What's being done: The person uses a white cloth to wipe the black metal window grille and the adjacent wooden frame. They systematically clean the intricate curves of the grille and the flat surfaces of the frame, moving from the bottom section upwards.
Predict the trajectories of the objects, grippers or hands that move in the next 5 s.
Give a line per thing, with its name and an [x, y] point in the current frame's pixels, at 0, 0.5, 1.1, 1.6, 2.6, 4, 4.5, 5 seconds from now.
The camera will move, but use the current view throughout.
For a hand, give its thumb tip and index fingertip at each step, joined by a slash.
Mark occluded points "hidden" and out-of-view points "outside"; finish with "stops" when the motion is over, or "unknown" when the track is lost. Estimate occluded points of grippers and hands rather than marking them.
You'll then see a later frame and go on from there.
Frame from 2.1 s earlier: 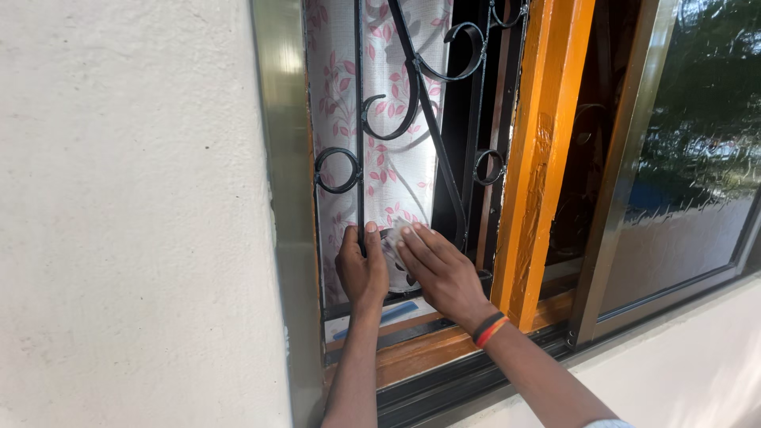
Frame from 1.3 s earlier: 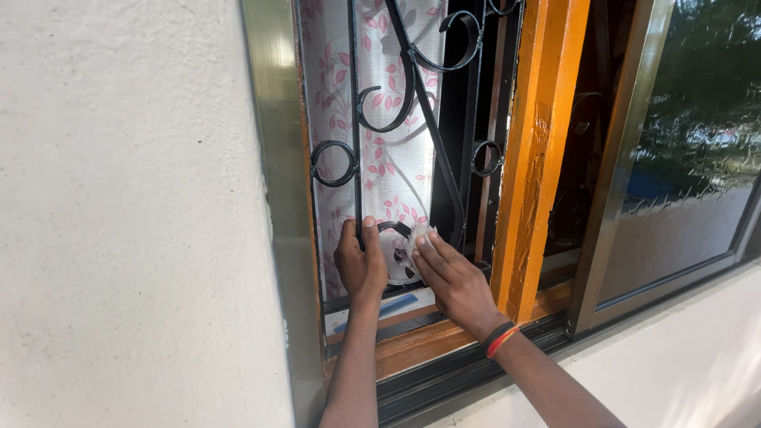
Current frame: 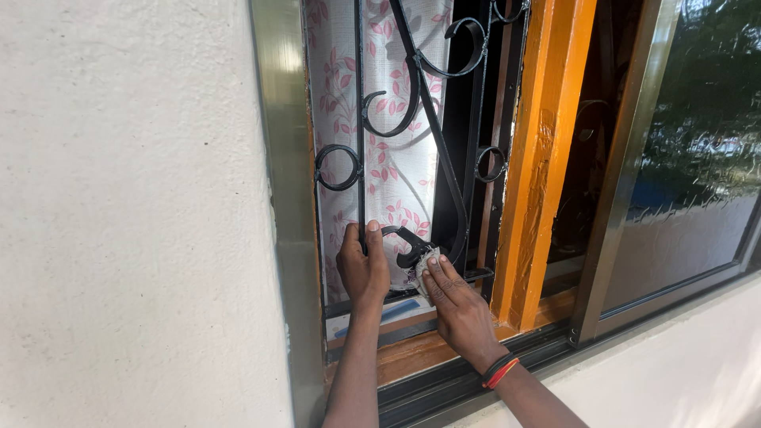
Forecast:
white cloth: [426, 269] [422, 277] [444, 234] [415, 260] hidden hidden [382, 235] [373, 283]
left hand: [374, 221]/[375, 242] [381, 221]/[378, 239] [375, 223]/[374, 244] [373, 226]/[374, 243] [316, 227]/[357, 221] [329, 230]/[365, 221] stops
right hand: [441, 298]/[423, 270] [442, 313]/[417, 285] [461, 254]/[448, 229] [422, 296]/[397, 278] [383, 248]/[365, 230] [379, 261]/[365, 235] [383, 276]/[366, 253] [382, 298]/[373, 271]

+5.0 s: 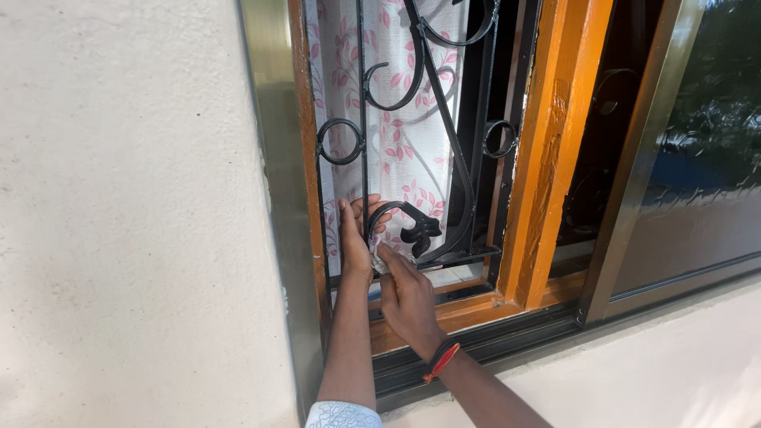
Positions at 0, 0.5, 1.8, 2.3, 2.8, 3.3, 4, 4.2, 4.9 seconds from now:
white cloth: [379, 257] [382, 223] [379, 242] [388, 244] [398, 246] [417, 262] [422, 258] [421, 261] [454, 238]
left hand: [339, 202]/[376, 198] [336, 203]/[370, 196] [329, 207]/[363, 192] [328, 209]/[363, 195] [320, 212]/[356, 193] [321, 205]/[355, 188] [329, 203]/[362, 187] stops
right hand: [388, 272]/[379, 245] [399, 208]/[388, 212] [403, 197]/[379, 201] [355, 232]/[367, 216] [347, 281]/[383, 243] [353, 283]/[384, 249] [415, 305]/[417, 269] [422, 301]/[428, 264] [438, 275]/[439, 245]

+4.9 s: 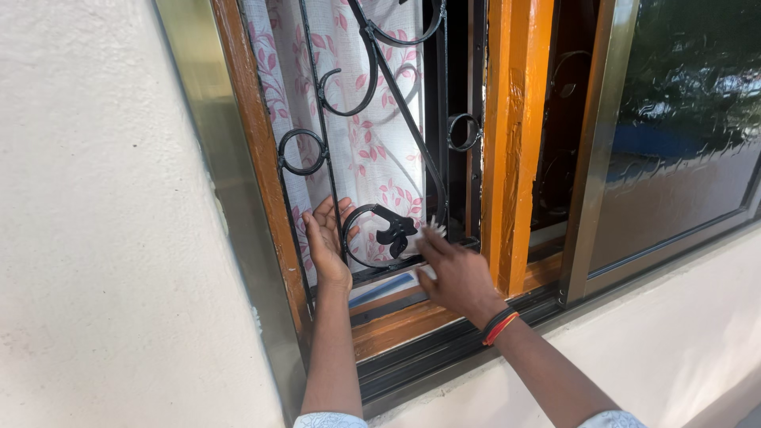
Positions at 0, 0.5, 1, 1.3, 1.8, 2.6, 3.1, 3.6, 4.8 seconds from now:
white cloth: [430, 235] [429, 236] [426, 238] [395, 263] [394, 261] [403, 257] [401, 260] [404, 258] [440, 218]
left hand: [304, 216]/[334, 197] [306, 216]/[334, 197] [306, 213]/[335, 195] [308, 214]/[336, 196] [307, 213]/[335, 196] [315, 210]/[340, 193] [323, 211]/[352, 202] stops
right hand: [418, 273]/[417, 243] [432, 266]/[425, 242] [428, 267]/[421, 247] [410, 287]/[404, 266] [387, 302]/[380, 259] [396, 302]/[392, 254] [413, 299]/[409, 270] [415, 292]/[405, 256] [445, 258]/[430, 227]

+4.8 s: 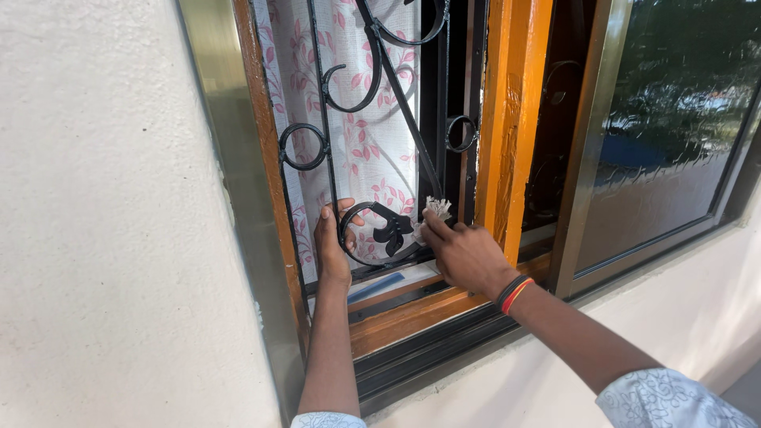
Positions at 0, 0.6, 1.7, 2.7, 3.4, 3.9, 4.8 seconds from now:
white cloth: [433, 216] [421, 237] [434, 187] [407, 111] [409, 112] [399, 69] [417, 114]
right hand: [438, 256]/[424, 225] [432, 280]/[404, 246] [454, 237]/[422, 208] [435, 142]/[408, 132] [448, 138]/[401, 130] [425, 107]/[392, 94] [449, 146]/[417, 137]

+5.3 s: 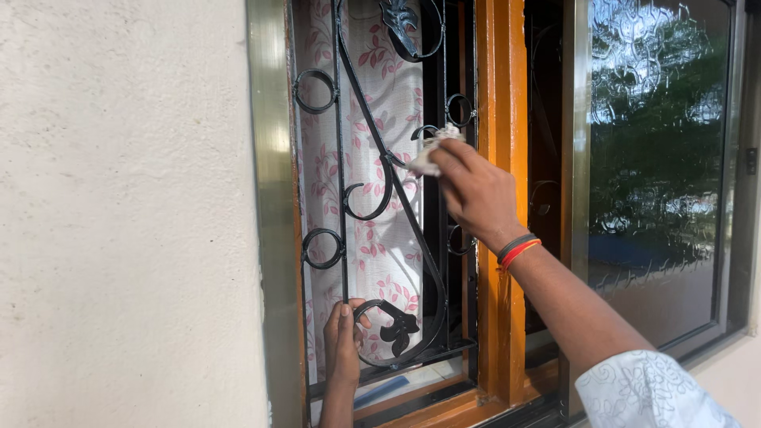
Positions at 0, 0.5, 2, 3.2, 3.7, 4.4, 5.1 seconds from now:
white cloth: [433, 152] [418, 203] [426, 174] [428, 238] [434, 258] [440, 268] [422, 259]
right hand: [442, 176]/[434, 154] [421, 210]/[433, 212] [437, 172]/[433, 168] [439, 240]/[427, 229] [443, 268]/[435, 240] [454, 262]/[442, 252] [434, 265]/[432, 251]

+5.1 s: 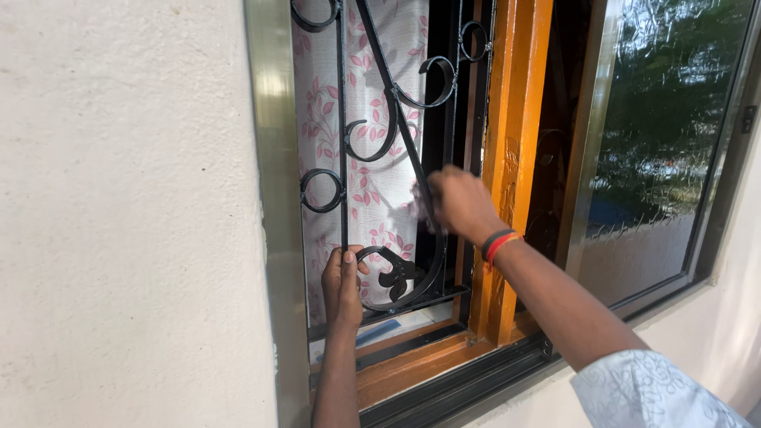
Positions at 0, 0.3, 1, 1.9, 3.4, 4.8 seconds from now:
white cloth: [423, 204] [453, 229] [443, 145] [453, 209] [376, 148] [363, 133]
right hand: [435, 211]/[434, 196] [467, 225]/[452, 213] [454, 154]/[461, 150] [451, 181]/[453, 178] [394, 182]/[363, 156] [367, 142]/[358, 125]

